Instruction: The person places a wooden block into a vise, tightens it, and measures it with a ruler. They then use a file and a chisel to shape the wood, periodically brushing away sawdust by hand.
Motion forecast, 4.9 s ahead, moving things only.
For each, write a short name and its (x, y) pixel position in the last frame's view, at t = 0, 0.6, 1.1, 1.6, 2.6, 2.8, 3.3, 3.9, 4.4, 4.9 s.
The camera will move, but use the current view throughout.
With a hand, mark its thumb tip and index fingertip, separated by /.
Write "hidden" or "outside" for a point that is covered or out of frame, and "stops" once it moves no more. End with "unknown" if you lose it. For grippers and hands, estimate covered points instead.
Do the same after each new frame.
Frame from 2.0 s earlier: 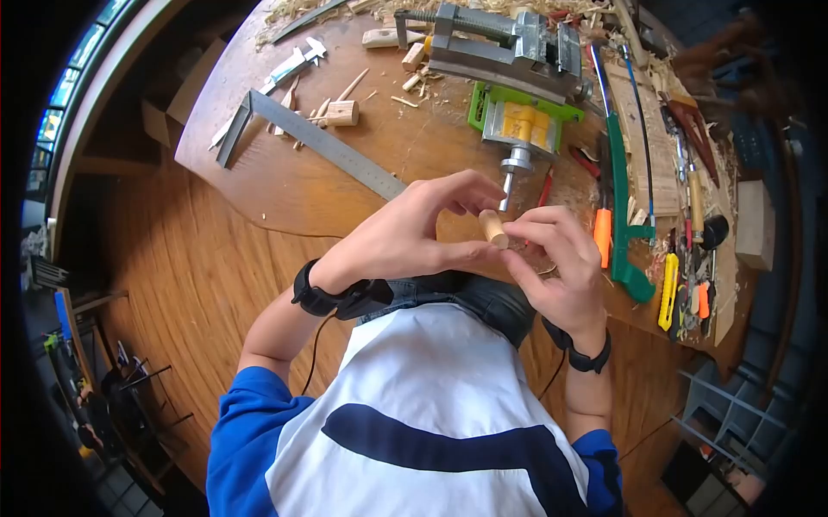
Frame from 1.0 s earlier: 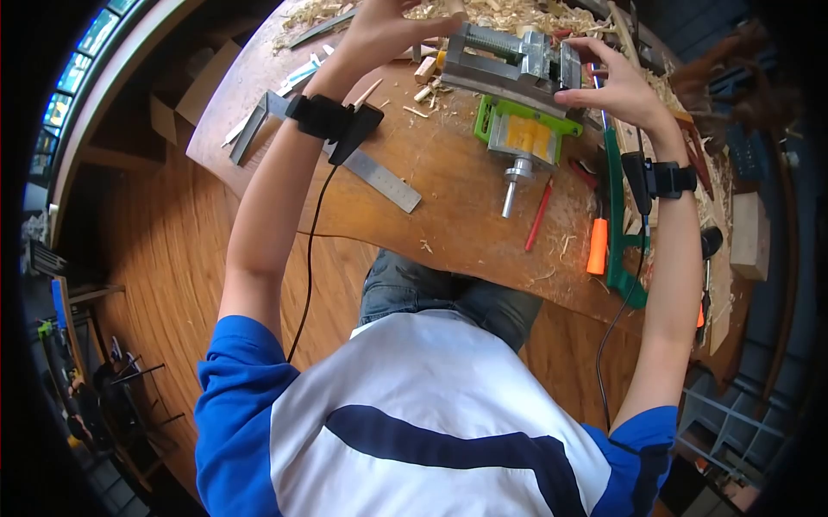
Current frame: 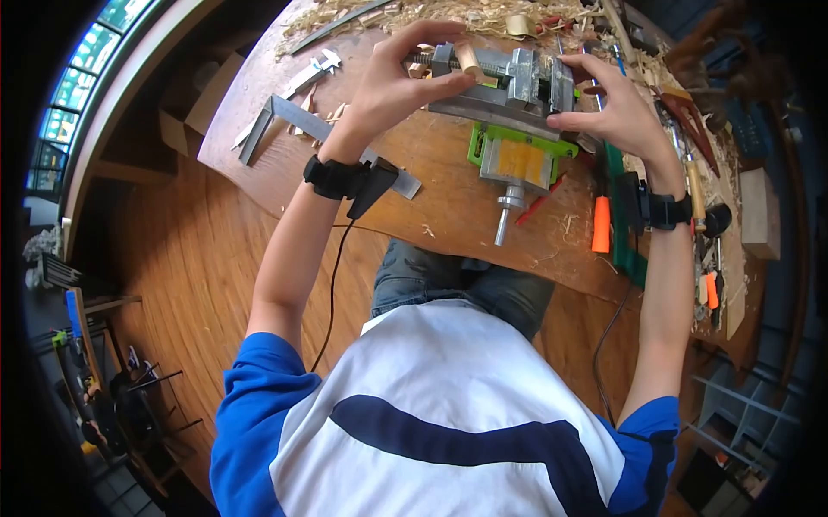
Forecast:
wooden cylinder block: (467, 59) (481, 79) (506, 90) (541, 99) (549, 93) stops
left hand: (465, 81)/(462, 29) (482, 117)/(462, 31) (505, 132)/(497, 38) (525, 127)/(524, 26) (396, 64)/(402, 63) (400, 68)/(412, 74) (373, 64)/(393, 71) (409, 46)/(421, 48) (384, 77)/(398, 99) (396, 40)/(412, 70)
right hand: (554, 121)/(561, 57) (549, 214)/(547, 196) (540, 221)/(541, 211) (583, 194)/(595, 163) (564, 114)/(562, 76) stops

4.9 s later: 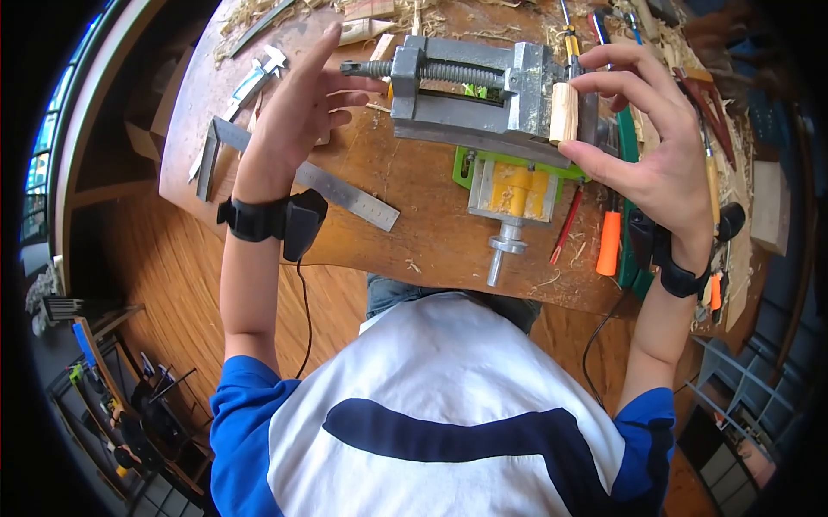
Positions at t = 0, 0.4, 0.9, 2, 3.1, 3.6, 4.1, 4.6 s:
left hand: (338, 37)/(369, 71) (351, 18)/(367, 12) outside outside/(333, 3) outside (273, 5)/(316, 23) (273, 38)/(292, 47) (347, 157)/(341, 143)
right hand: (581, 144)/(584, 90) (581, 144)/(582, 90) (576, 147)/(580, 87) (564, 143)/(589, 99) (564, 138)/(587, 96) (567, 139)/(584, 96) (564, 138)/(581, 92) (570, 143)/(599, 90)

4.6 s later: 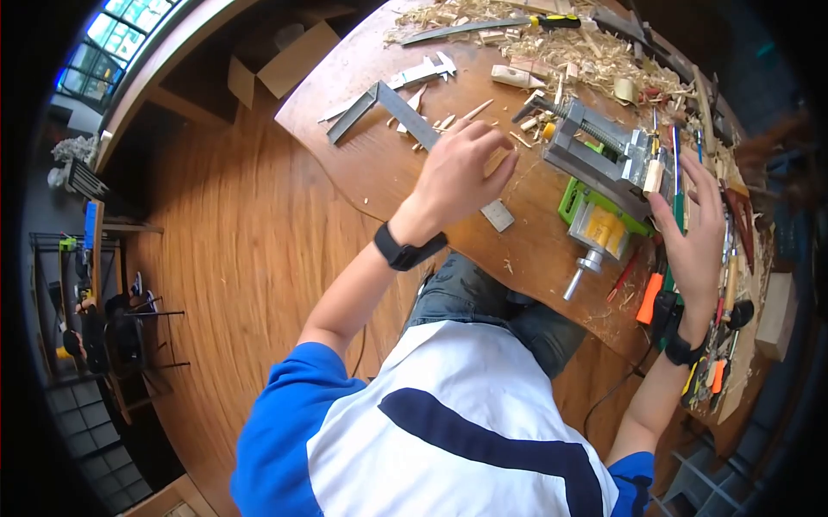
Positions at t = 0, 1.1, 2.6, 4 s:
metal try square: (410, 119) (387, 153) (500, 180) (500, 180)
left hand: (511, 158)/(508, 147) (423, 190)/(459, 178) (581, 173)/(614, 121) (568, 168)/(602, 114)
right hand: (659, 191)/(679, 165) (467, 257)/(486, 216) (665, 334)/(681, 316) (704, 362)/(708, 359)

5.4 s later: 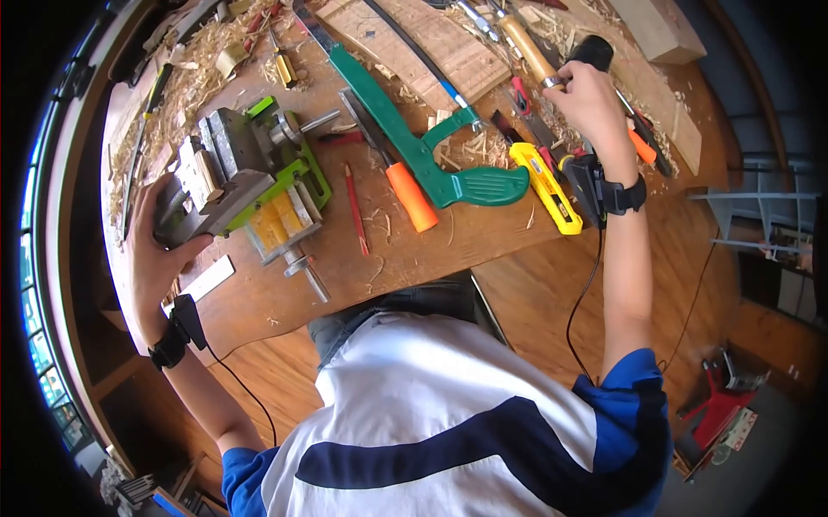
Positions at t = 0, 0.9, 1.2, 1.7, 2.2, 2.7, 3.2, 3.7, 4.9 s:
red-handled needle file: (523, 97) (523, 97) (523, 97) (523, 97) (523, 97) (523, 97) (523, 97) (523, 97) (529, 81)
wooden-handled tool: (530, 52) (513, 40) stops
right hand: (550, 87)/(562, 77) (586, 73)/(606, 40) (592, 62)/(606, 35) (655, 133)/(650, 124) (648, 131)/(643, 119) (672, 129)/(676, 123) (660, 135)/(660, 126) (642, 101)/(641, 98) (542, 88)/(550, 81)

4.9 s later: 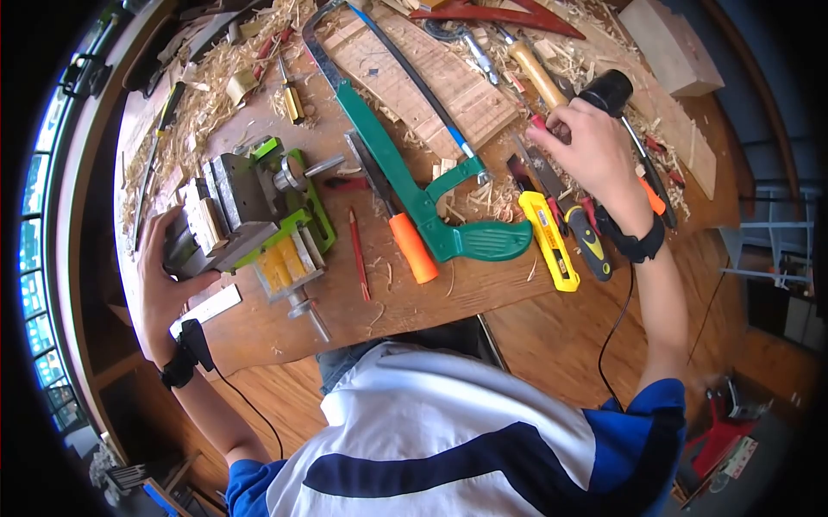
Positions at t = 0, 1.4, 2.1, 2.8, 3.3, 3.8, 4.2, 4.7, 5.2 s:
red-handled needle file: (540, 125) (590, 235) (265, 284) (270, 283) (261, 324) (577, 248) (558, 229) (534, 233) (534, 233)
left hand: (215, 279)/(180, 208) (214, 283)/(177, 220) (234, 295)/(190, 242) (224, 278)/(181, 230) (226, 321)/(209, 293) (242, 287)/(192, 217) (228, 293)/(190, 221) (207, 307)/(173, 238) (210, 307)/(177, 239)
right hand: (552, 135)/(561, 126) (591, 276)/(624, 279) (303, 325)/(305, 312) (301, 321)/(295, 285) (334, 335)/(320, 310) (588, 266)/(588, 256) (566, 245)/(576, 233) (489, 251)/(497, 248) (423, 239)/(432, 217)

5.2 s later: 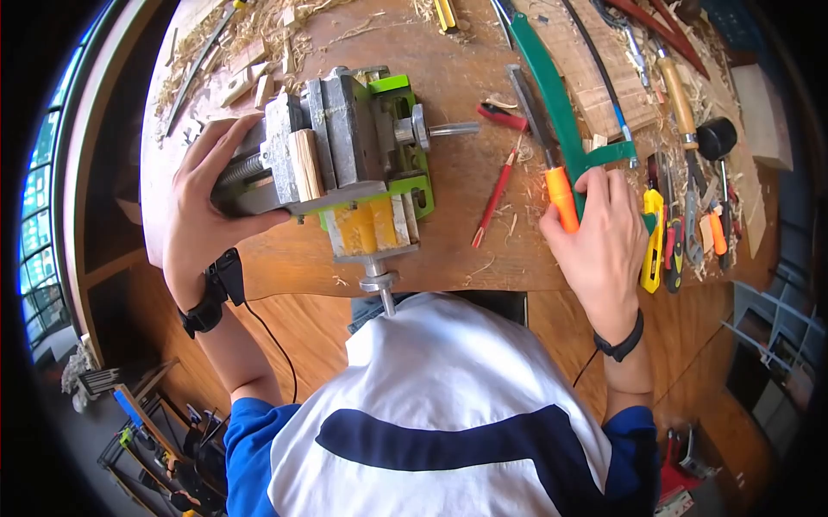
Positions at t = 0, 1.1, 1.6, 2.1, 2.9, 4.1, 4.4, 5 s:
orange-handled file: (559, 191) (579, 171) stops
curled sandpaper piece: outside outside outside outside outside outside (403, 4) (375, 29)
red and black handled file: outside outside outside outside hidden (415, 18) (441, 31) (421, 3)
right hand: (567, 204)/(587, 187) (504, 137)/(501, 135) (513, 117)/(518, 110) (490, 8)/(513, 8) outside outside outside outside

